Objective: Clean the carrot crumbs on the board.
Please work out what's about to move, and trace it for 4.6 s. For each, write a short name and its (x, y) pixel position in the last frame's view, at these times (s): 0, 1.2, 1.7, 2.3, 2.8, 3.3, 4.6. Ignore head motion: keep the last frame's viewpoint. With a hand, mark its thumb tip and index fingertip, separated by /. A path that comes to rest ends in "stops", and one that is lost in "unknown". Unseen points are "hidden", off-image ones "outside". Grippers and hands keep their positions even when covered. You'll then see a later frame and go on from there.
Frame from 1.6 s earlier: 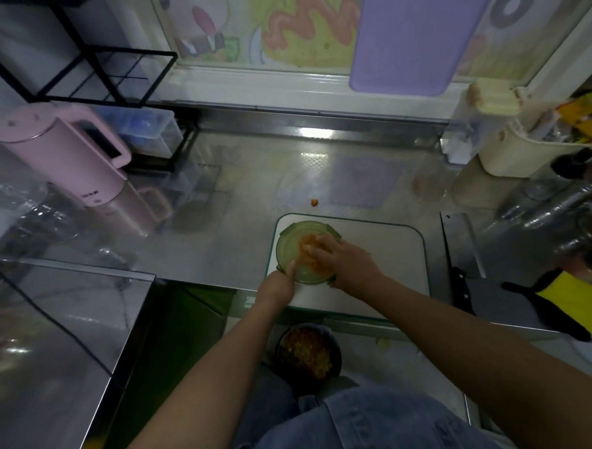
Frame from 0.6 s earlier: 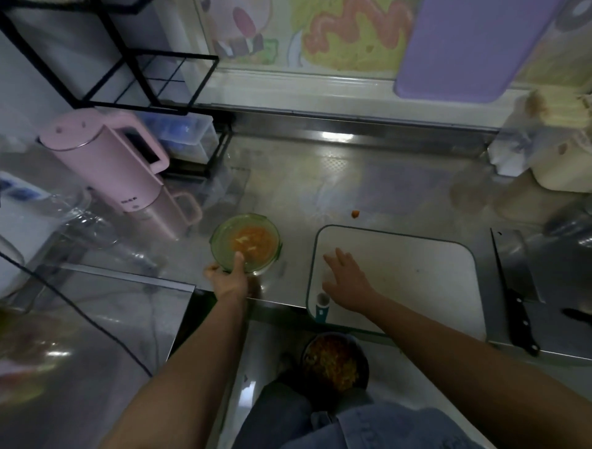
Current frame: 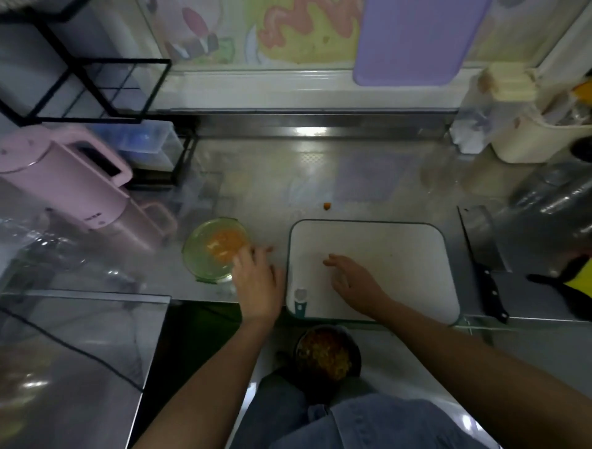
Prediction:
left hand: (274, 268)/(265, 254) (362, 289)/(357, 265) (344, 293)/(335, 272) (354, 301)/(357, 276) (354, 301)/(355, 281) (345, 338)/(367, 348) (352, 336)/(366, 322)
right hand: (333, 277)/(326, 258) (416, 290)/(427, 269) (391, 301)/(407, 280) (375, 303)/(380, 276) (382, 302)/(377, 276) (377, 299)/(361, 280) (382, 305)/(366, 287)

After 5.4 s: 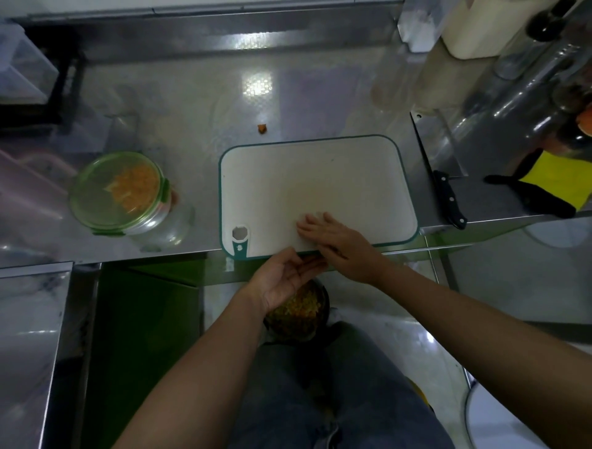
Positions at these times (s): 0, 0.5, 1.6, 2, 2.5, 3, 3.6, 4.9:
left hand: (305, 260)/(320, 253) (297, 230)/(322, 242) (292, 225)/(323, 243) (291, 226)/(320, 243) (289, 226)/(321, 245) (288, 227)/(319, 244) (290, 230)/(316, 246) (294, 240)/(315, 255)
right hand: (319, 241)/(302, 226) (324, 256)/(307, 249) (339, 257)/(323, 241) (339, 255)/(324, 237) (334, 249)/(317, 239) (324, 243)/(307, 232) (331, 243)/(316, 236) (332, 245)/(322, 236)

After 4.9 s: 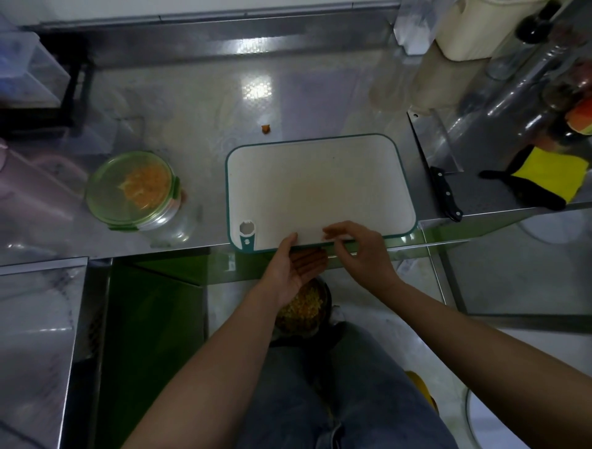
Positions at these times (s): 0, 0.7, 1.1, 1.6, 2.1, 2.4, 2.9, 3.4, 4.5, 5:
white cutting board with green rim: (320, 192) (320, 192) (320, 192) (320, 192) (320, 192) (321, 188) (303, 177) (370, 152) (433, 141) (433, 141)
small orange carrot piece: (265, 129) (265, 129) (265, 129) (265, 129) (265, 129) (265, 129) (265, 129) (265, 129) (265, 129) (281, 161)
left hand: (299, 234)/(318, 248) (299, 232)/(320, 246) (299, 237)/(318, 250) (301, 269)/(309, 268) (285, 242)/(289, 242) (279, 230)/(278, 227) (253, 202)/(251, 197) (308, 153)/(317, 157) (276, 172)/(277, 169) (272, 133)/(274, 133)
right hand: (335, 237)/(325, 229) (320, 251)/(324, 246) (316, 257)/(316, 253) (324, 238)/(318, 238) (334, 252)/(326, 217) (344, 242)/(335, 210) (382, 190)/(413, 186) (470, 169)/(453, 186) (345, 165)/(355, 137) (307, 180)/(304, 154)

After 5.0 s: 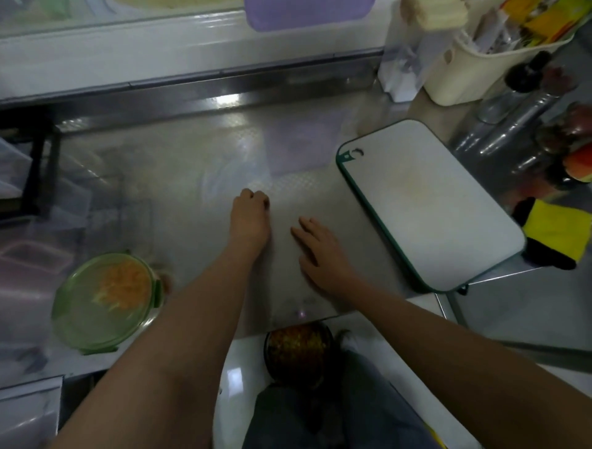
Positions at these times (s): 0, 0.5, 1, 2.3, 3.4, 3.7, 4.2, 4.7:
white cutting board with green rim: (429, 202) (429, 202) (429, 202) (429, 202) (426, 174) (339, 201) (307, 238) (310, 242)
small orange carrot piece: (271, 238) (293, 280) hidden hidden hidden hidden hidden hidden
left hand: (259, 205)/(262, 202) (296, 291)/(289, 276) (284, 353)/(301, 331) (302, 331)/(301, 352) (312, 257)/(323, 266) (264, 244)/(263, 251) (289, 292)/(254, 273) (309, 317)/(292, 276)
right hand: (301, 255)/(296, 226) (322, 262)/(310, 247) (303, 320)/(280, 309) (337, 291)/(326, 283) (443, 238)/(453, 246) (415, 242)/(409, 233) (391, 267)/(386, 260) (380, 275)/(411, 252)

